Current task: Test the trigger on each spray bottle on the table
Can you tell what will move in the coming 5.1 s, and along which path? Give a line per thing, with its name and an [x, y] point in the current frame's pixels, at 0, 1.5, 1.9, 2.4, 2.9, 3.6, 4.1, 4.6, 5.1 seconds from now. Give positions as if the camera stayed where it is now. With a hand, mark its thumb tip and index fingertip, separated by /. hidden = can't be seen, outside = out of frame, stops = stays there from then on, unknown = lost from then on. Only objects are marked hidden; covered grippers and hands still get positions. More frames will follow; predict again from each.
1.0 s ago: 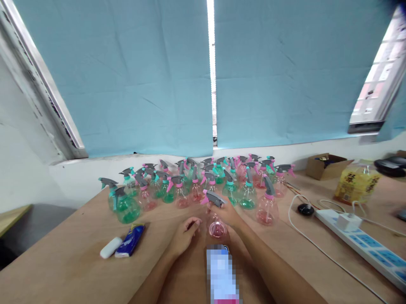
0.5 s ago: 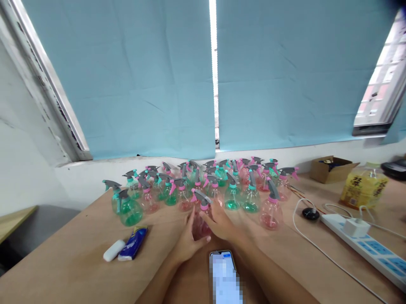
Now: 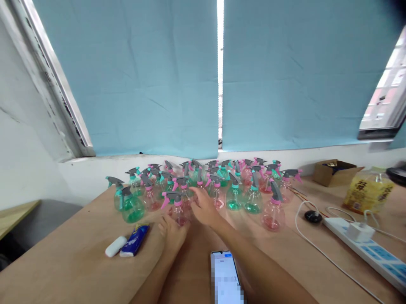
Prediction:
pink spray bottle: [179, 211] [164, 211] stops
pink spray bottle: [186, 193] [218, 212] [218, 217] [222, 222] [222, 223] [222, 224] [222, 224] [221, 223] [202, 210]
left hand: [185, 220]/[171, 209] [196, 225]/[199, 218] [196, 225]/[199, 217] [197, 226]/[201, 217] [197, 226]/[202, 219] [207, 234]/[207, 240] [207, 235]/[207, 240] [207, 235]/[207, 240] [206, 232]/[208, 234]
right hand: [194, 203]/[188, 187] [211, 197]/[208, 188] [207, 205]/[208, 205] [212, 209]/[208, 207] [215, 211]/[207, 207] [216, 212]/[207, 207] [217, 212]/[208, 208] [214, 210]/[211, 209] [199, 201]/[197, 193]

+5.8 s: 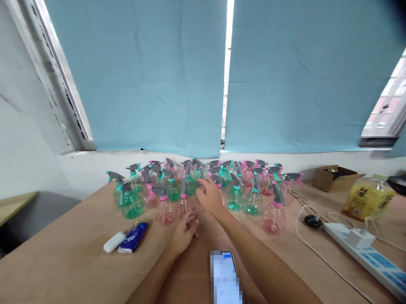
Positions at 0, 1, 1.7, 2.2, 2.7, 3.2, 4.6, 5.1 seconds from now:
pink spray bottle: [203, 186] [207, 205] [219, 223] [222, 223] [224, 228] [227, 227] [226, 227] [223, 223]
left hand: [198, 220]/[196, 208] [196, 219]/[190, 206] [197, 220]/[193, 208] [198, 221]/[194, 207] [202, 224]/[203, 219] [203, 225]/[205, 223] stops
right hand: [199, 190]/[195, 182] [207, 194]/[201, 188] [215, 207]/[220, 192] [213, 206]/[208, 197] [215, 216]/[208, 212] [220, 216]/[211, 212] [219, 215]/[210, 210] [216, 210]/[210, 205]

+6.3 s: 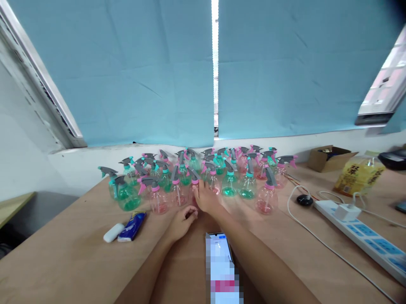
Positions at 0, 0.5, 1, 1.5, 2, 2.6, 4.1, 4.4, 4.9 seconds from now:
pink spray bottle: [214, 182] [214, 182] [214, 182] [211, 183] [211, 197] [212, 208] [218, 215] stops
right hand: [195, 187]/[198, 183] [189, 196]/[199, 181] [210, 170]/[208, 162] [208, 168]/[208, 164] [214, 174]/[213, 172] [206, 188]/[207, 181] [215, 200]/[210, 199] stops

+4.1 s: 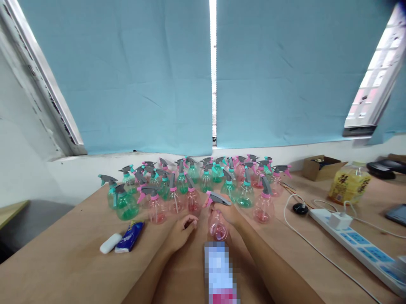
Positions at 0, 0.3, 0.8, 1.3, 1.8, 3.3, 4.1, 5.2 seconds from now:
pink spray bottle: [218, 222] [219, 222] [218, 225] [215, 227] [216, 226] [212, 192] stops
green spray bottle: [229, 190] [229, 190] [229, 190] [229, 190] [229, 190] [229, 190] [230, 194] [225, 218]
right hand: [214, 209]/[210, 208] [213, 210]/[208, 209] [214, 210]/[209, 209] [213, 211]/[208, 210] [211, 209]/[208, 209] [228, 191]/[232, 187] [225, 194]/[233, 182] [218, 201]/[214, 196]

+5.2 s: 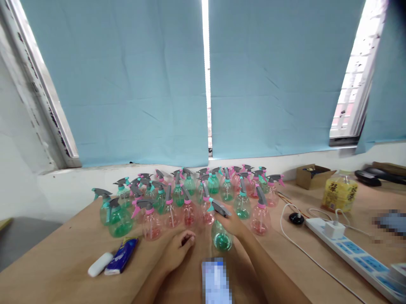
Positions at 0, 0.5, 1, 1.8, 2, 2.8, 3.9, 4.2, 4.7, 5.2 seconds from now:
green spray bottle: [221, 231] [212, 233] [213, 234] [213, 234] [213, 234] [212, 235] [225, 211] [224, 210] [223, 208] [219, 206]
left hand: [194, 238]/[196, 240] [194, 237]/[196, 242] [195, 238]/[197, 241] [195, 238]/[196, 241] [195, 238]/[196, 242] [195, 239]/[197, 242] [196, 239]/[190, 250] [196, 239]/[192, 249] [196, 240]/[195, 248] [195, 240]/[196, 246]
right hand: [215, 213]/[211, 208] [205, 220]/[201, 217] [207, 219]/[200, 218] [207, 219]/[200, 217] [207, 221]/[198, 217] [206, 220]/[202, 219] [222, 203]/[231, 195] [224, 206]/[229, 199] [224, 205]/[232, 197] [234, 193]/[240, 184]

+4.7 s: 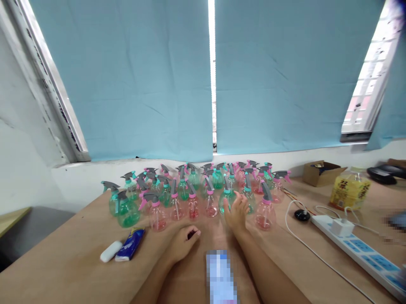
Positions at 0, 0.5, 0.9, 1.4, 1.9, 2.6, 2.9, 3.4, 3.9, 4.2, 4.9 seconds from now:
green spray bottle: [249, 198] [249, 198] [246, 198] [231, 222] [215, 226] [215, 228] [216, 228] [216, 229] [216, 229] [217, 228] [226, 222]
right hand: [228, 199]/[236, 192] [238, 188]/[245, 179] [237, 194]/[244, 184] [232, 209]/[226, 197] [215, 211]/[218, 195] [211, 212]/[203, 210] [212, 214]/[203, 210] [213, 213]/[203, 210] [212, 213]/[204, 212] [213, 213]/[204, 212] [223, 204]/[222, 198]

